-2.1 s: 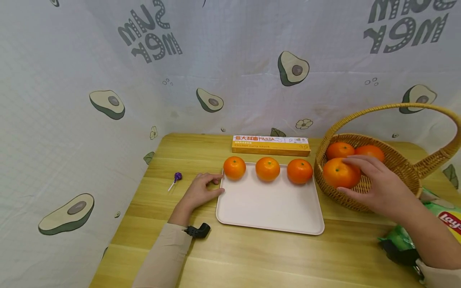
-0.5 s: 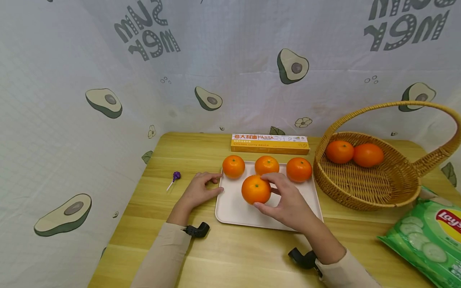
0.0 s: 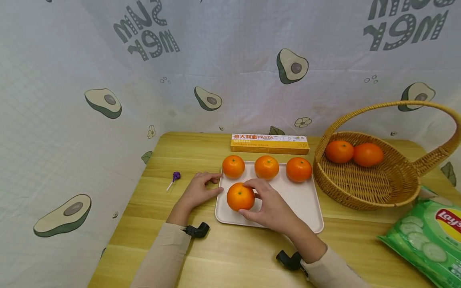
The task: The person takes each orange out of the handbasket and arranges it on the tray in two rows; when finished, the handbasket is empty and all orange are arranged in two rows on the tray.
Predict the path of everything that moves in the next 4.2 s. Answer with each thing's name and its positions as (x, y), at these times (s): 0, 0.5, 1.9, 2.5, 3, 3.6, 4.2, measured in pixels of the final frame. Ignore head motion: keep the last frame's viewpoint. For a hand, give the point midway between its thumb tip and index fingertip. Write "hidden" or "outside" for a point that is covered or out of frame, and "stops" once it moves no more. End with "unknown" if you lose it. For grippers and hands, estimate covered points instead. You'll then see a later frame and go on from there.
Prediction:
orange: (241, 197) (232, 204) (229, 206) stops
right hand: (249, 200) (239, 208) (241, 206) (260, 197) (288, 190) (329, 177) (352, 161)

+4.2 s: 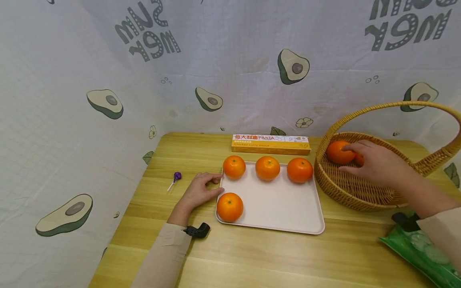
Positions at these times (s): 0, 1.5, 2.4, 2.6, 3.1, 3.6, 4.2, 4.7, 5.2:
right hand: (353, 162) (352, 148) (343, 152) (343, 153) (343, 151) (344, 150) (347, 152) (347, 157) (351, 162)

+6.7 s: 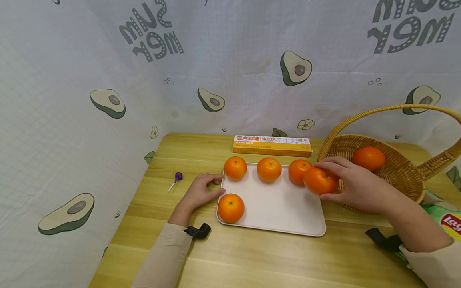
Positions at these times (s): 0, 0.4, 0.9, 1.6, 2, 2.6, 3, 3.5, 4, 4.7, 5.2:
orange: (321, 180) (309, 187) (294, 197) (272, 208) (266, 212) stops
right hand: (328, 184) (316, 192) (301, 202) (278, 213) (271, 217) (272, 218) (272, 218) (274, 215) (295, 201) (345, 179) (371, 167)

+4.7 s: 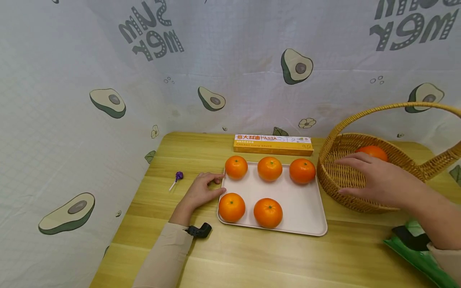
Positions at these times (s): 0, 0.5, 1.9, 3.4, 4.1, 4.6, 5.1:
orange: (372, 154) (372, 154) (371, 156) (372, 158) (375, 158) (368, 163) (363, 167)
right hand: (347, 179) (373, 167) (382, 158) (386, 158) (389, 159) (380, 166) (375, 170)

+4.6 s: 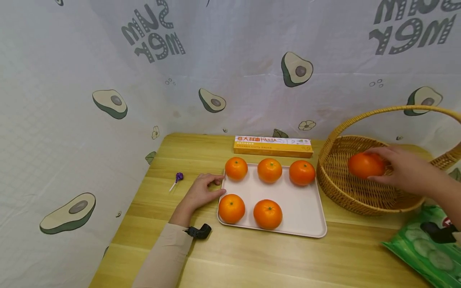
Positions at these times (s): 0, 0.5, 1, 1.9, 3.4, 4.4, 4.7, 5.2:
orange: (367, 166) (362, 169) (348, 175) (323, 188) (309, 202) (313, 218) stops
right hand: (379, 168) (374, 172) (364, 177) (335, 188) (317, 200) (318, 212) stops

